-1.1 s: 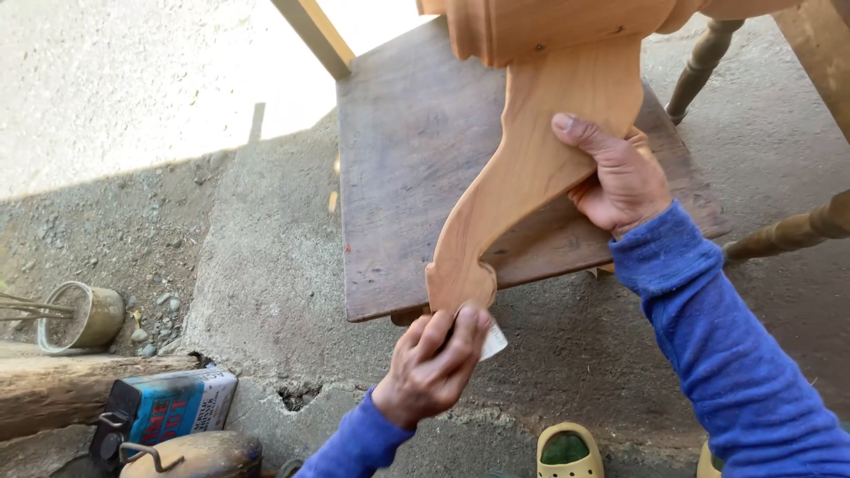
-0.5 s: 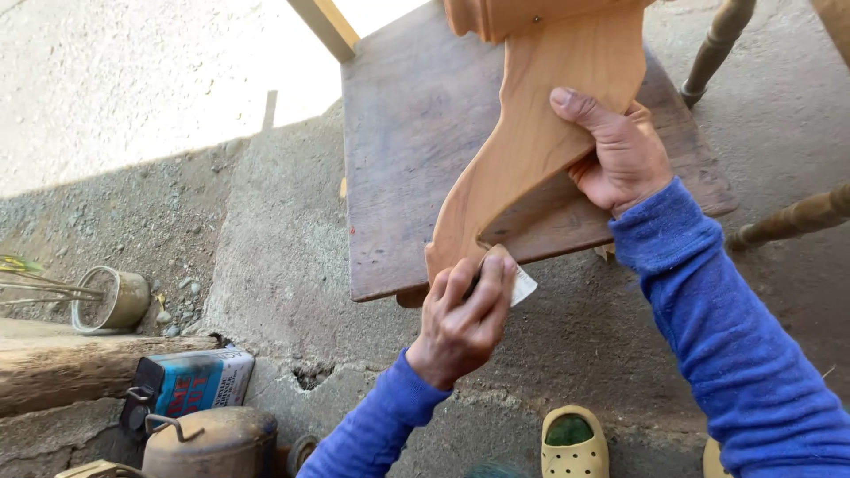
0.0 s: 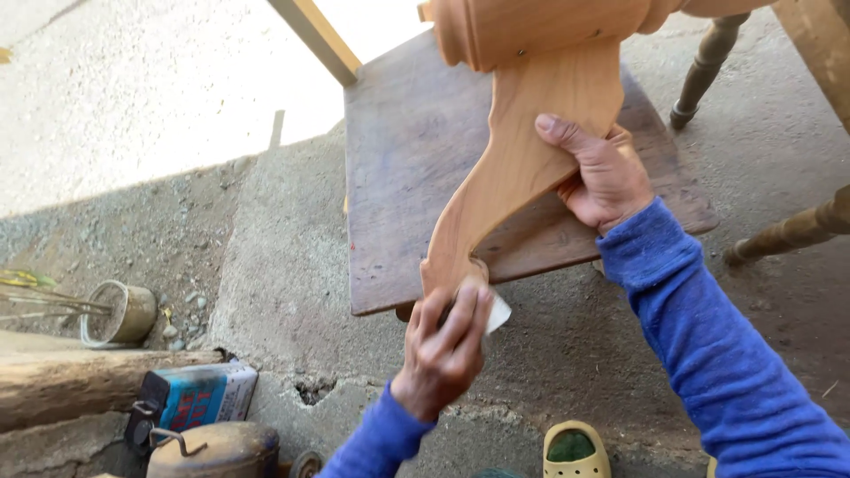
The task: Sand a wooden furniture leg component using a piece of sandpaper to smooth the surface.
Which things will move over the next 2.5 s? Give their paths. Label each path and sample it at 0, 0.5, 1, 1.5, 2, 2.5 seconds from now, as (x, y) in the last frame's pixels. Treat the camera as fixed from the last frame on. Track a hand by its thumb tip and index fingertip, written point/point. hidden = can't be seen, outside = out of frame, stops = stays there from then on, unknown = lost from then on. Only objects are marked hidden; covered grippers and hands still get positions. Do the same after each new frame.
folded piece of sandpaper: (489, 307) (484, 303) (408, 270) (438, 278) (438, 281) (457, 268)
left hand: (473, 315)/(488, 286) (469, 301)/(479, 274) (428, 263)/(386, 218) (468, 275)/(438, 269) (442, 275)/(426, 278) (477, 257)/(455, 268)

